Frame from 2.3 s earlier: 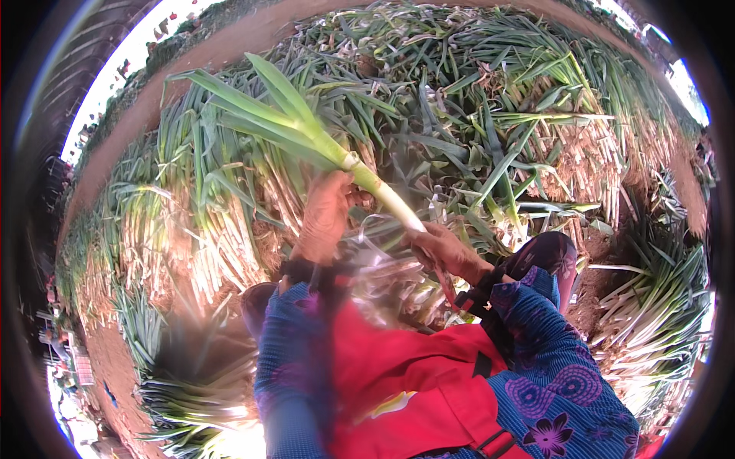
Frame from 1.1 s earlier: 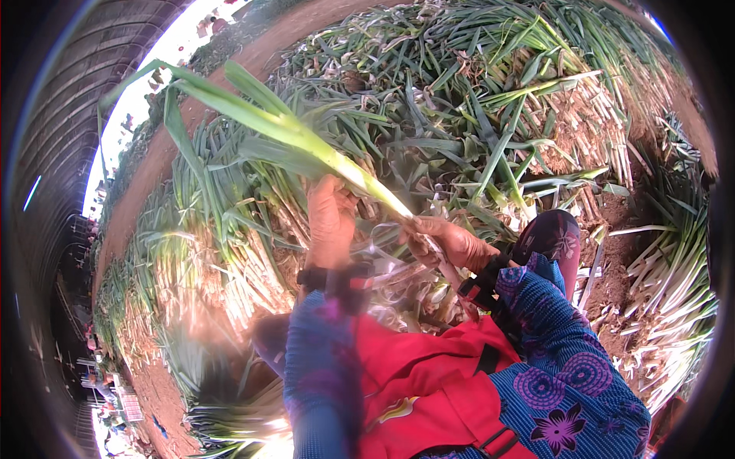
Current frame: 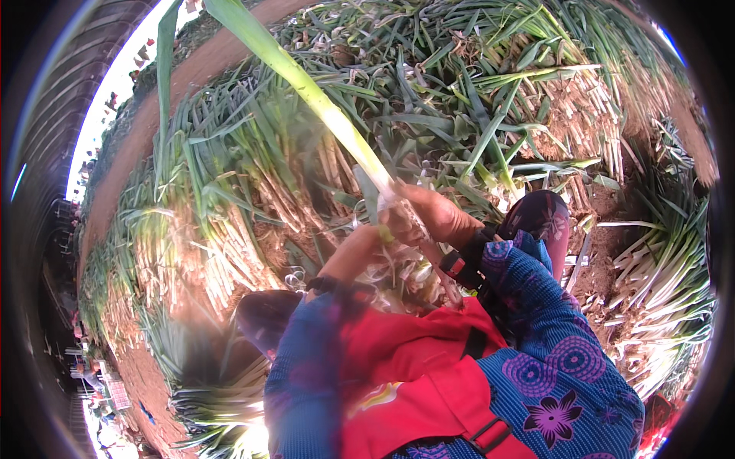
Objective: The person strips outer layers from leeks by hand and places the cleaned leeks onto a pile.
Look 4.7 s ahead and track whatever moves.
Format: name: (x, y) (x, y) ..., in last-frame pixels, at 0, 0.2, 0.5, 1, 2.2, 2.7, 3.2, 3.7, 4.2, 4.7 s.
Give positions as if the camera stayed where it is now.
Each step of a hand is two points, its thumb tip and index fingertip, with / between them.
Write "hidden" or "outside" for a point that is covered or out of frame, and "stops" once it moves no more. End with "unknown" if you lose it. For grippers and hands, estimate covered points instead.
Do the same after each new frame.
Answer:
leek with long white stalk: (333, 118) (336, 123) (324, 163) (301, 192) (283, 207) (371, 170) (378, 176) (351, 173) (335, 180) (309, 186)
left hand: (388, 216)/(399, 225) (346, 204)/(355, 210) (266, 126)/(307, 119) (240, 162)/(270, 161) (247, 187)/(266, 179) (370, 151)/(368, 148) (383, 159)/(372, 155) (328, 155)/(325, 157) (291, 176)/(295, 181) (251, 203)/(259, 203)
right hand: (399, 182)/(387, 214) (398, 175)/(380, 206) (387, 180)/(367, 213) (385, 181)/(363, 195) (457, 169)/(470, 170) (382, 183)/(384, 177) (394, 185)/(393, 180) (403, 180)/(394, 179) (412, 152)/(404, 151) (439, 129)/(435, 125)

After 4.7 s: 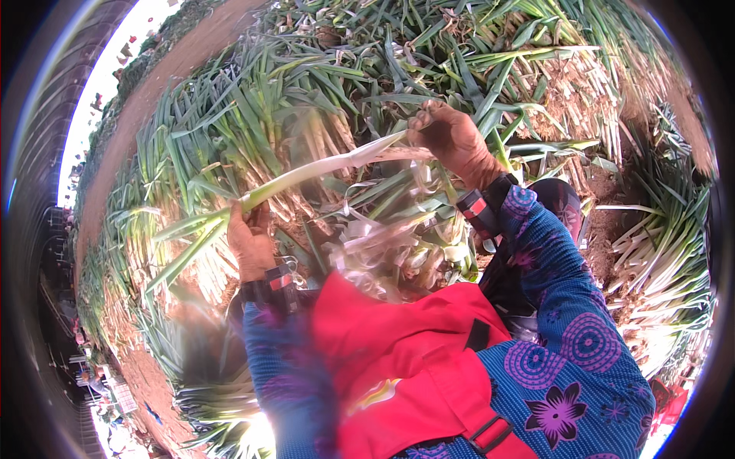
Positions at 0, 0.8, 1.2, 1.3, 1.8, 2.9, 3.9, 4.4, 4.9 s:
leek with long white stalk: (293, 178) (248, 214) (250, 212) (272, 200) (359, 181) (357, 175) (306, 194) (421, 156) (436, 155)
pale strip of leek skin: (388, 142) (482, 127) hidden hidden hidden hidden hidden hidden hidden
left hand: (233, 199)/(242, 198) (175, 263)/(182, 262) (199, 223)/(205, 213) (226, 203)/(235, 190) (349, 169)/(351, 162) (351, 171)/(350, 158) (267, 173)/(282, 158) (402, 145)/(419, 137) (428, 169)/(434, 144)
right hand: (431, 109)/(427, 106) (570, 100)/(562, 94) (479, 112)/(472, 100) (441, 130)/(427, 123) (377, 176)/(370, 174) (384, 174)/(379, 176) (479, 108)/(473, 105) (410, 90)/(382, 103) (437, 80)/(414, 87)

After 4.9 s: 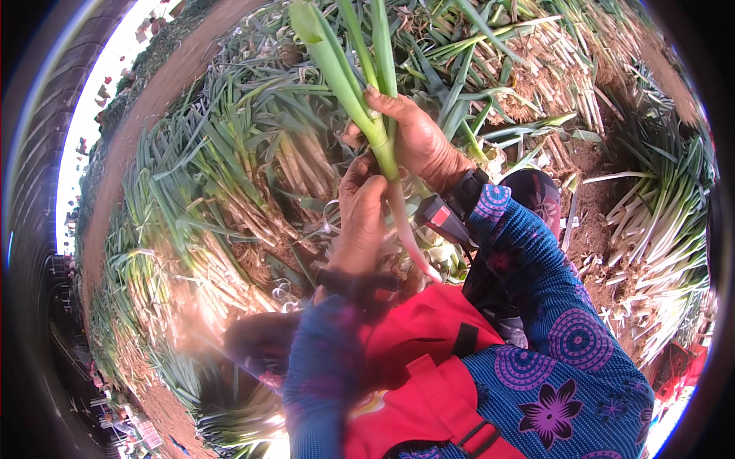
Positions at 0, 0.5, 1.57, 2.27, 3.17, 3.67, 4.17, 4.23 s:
leek with long white stalk: (388, 166) (389, 161) (397, 170) (445, 125) (417, 160) (406, 196) (443, 169) (456, 161)
pale strip of leek skin: hidden hidden (381, 195) (300, 258) hidden hidden hidden hidden
pale strip of leek skin: hidden hidden hidden hidden hidden (388, 219) (329, 265) (329, 266)
left hand: (384, 181)/(387, 155) (382, 185)/(382, 171) (364, 192)/(372, 184) (269, 257)/(278, 255) (396, 174)/(400, 172) (373, 198)/(383, 196) (280, 254)/(281, 253) (273, 258)/(275, 260)
right hand: (372, 91)/(353, 102) (391, 77)/(367, 88) (415, 73)/(381, 101) (526, 30)/(493, 33) (441, 56)/(403, 86) (443, 71)/(395, 125) (488, 36)/(462, 45) (502, 32)/(477, 35)

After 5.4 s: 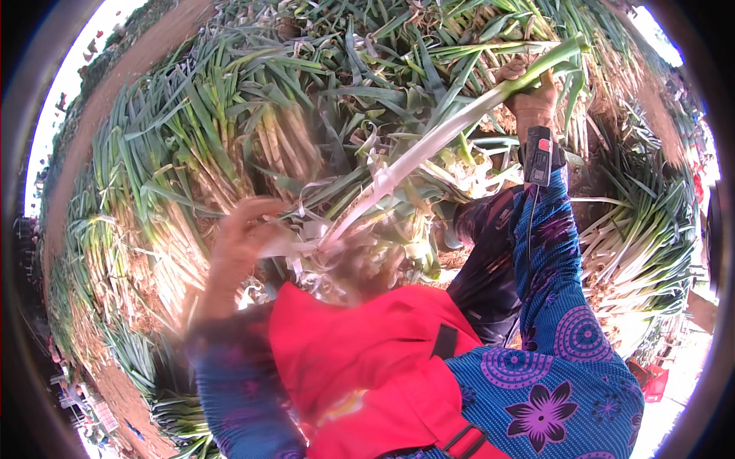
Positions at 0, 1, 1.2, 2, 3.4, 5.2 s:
leek with long white stalk: (454, 126) (458, 135) (449, 134) (429, 124) (375, 160) (257, 426)
pale strip of leek skin: hidden (396, 199) (374, 190) (196, 299) hidden hidden
left hand: (265, 221)/(270, 200) (380, 230)/(372, 220) (351, 227)/(345, 218) (157, 286)/(164, 289) (298, 291)/(282, 284) (249, 414)/(253, 411)
right hand: (549, 64)/(528, 66) (535, 64)/(514, 64) (533, 78)/(509, 77) (523, 92)/(515, 89) (472, 56)/(460, 48) (381, 125)/(378, 127)

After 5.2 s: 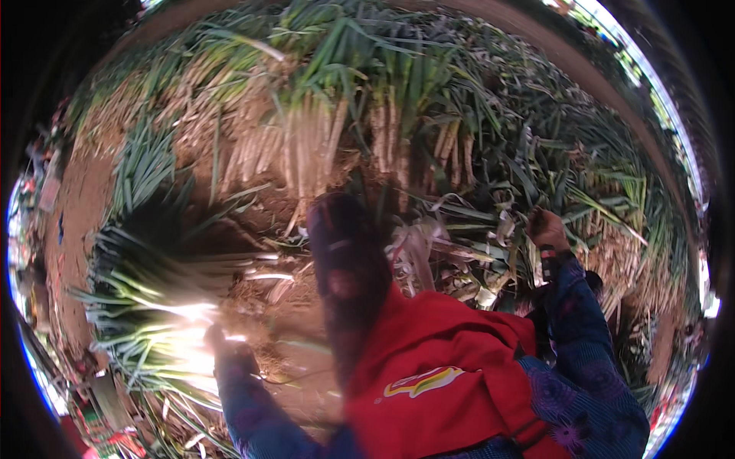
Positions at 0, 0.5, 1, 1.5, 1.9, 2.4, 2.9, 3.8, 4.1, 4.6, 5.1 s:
leek with dirty brown stalk: hidden (405, 157) (405, 157) (405, 157) (413, 143) (437, 132) (491, 159) (541, 199) (530, 190) (533, 191) (527, 189)
left hand: (212, 319)/(216, 319) (355, 110)/(348, 103) (377, 113)/(375, 112) (385, 114)/(388, 113) (390, 119)/(393, 118) (390, 118)/(391, 116) (420, 128)/(420, 129) (530, 170)/(532, 165) (527, 156)/(524, 149) (531, 159)/(529, 145) (521, 160)/(515, 149)
right hand: (538, 209)/(536, 208) (457, 215)/(451, 217) (423, 176)/(418, 178) (409, 175)/(406, 180) (418, 154)/(410, 159) (447, 144)/(441, 153) (519, 188)/(504, 198) (557, 251)/(536, 254) (544, 243)/(521, 241) (544, 246)/(525, 243) (531, 242)/(521, 242)

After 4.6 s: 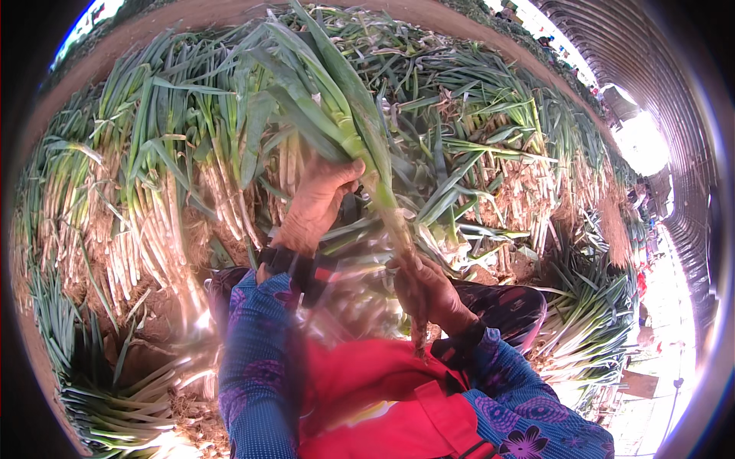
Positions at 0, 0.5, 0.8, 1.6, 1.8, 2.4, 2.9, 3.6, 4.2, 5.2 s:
leek with dirty brown stalk: (382, 195) (376, 192) (366, 194) (360, 205) (367, 203) (366, 198) (382, 186) (322, 188) (313, 191) (295, 197)
green outer leek leaves: hidden (272, 139) (271, 136) (300, 157) (306, 150) (321, 144) hidden hidden hidden hidden
left hand: (360, 162)/(353, 142) (350, 165)/(340, 152) (351, 181)/(336, 166) (359, 192)/(336, 178) (366, 200)/(349, 183) (359, 199)/(351, 185) (358, 237)/(347, 249) (332, 179)/(328, 169) (321, 178)/(324, 175) (280, 155)/(280, 159)
right hand: (419, 264)/(395, 264) (402, 261)/(393, 259) (390, 255)/(389, 252) (399, 266)/(403, 248) (394, 275)/(387, 273) (375, 260)/(382, 251) (389, 256)/(386, 256) (355, 236)/(342, 225) (344, 216)/(343, 208) (371, 215)/(361, 215)

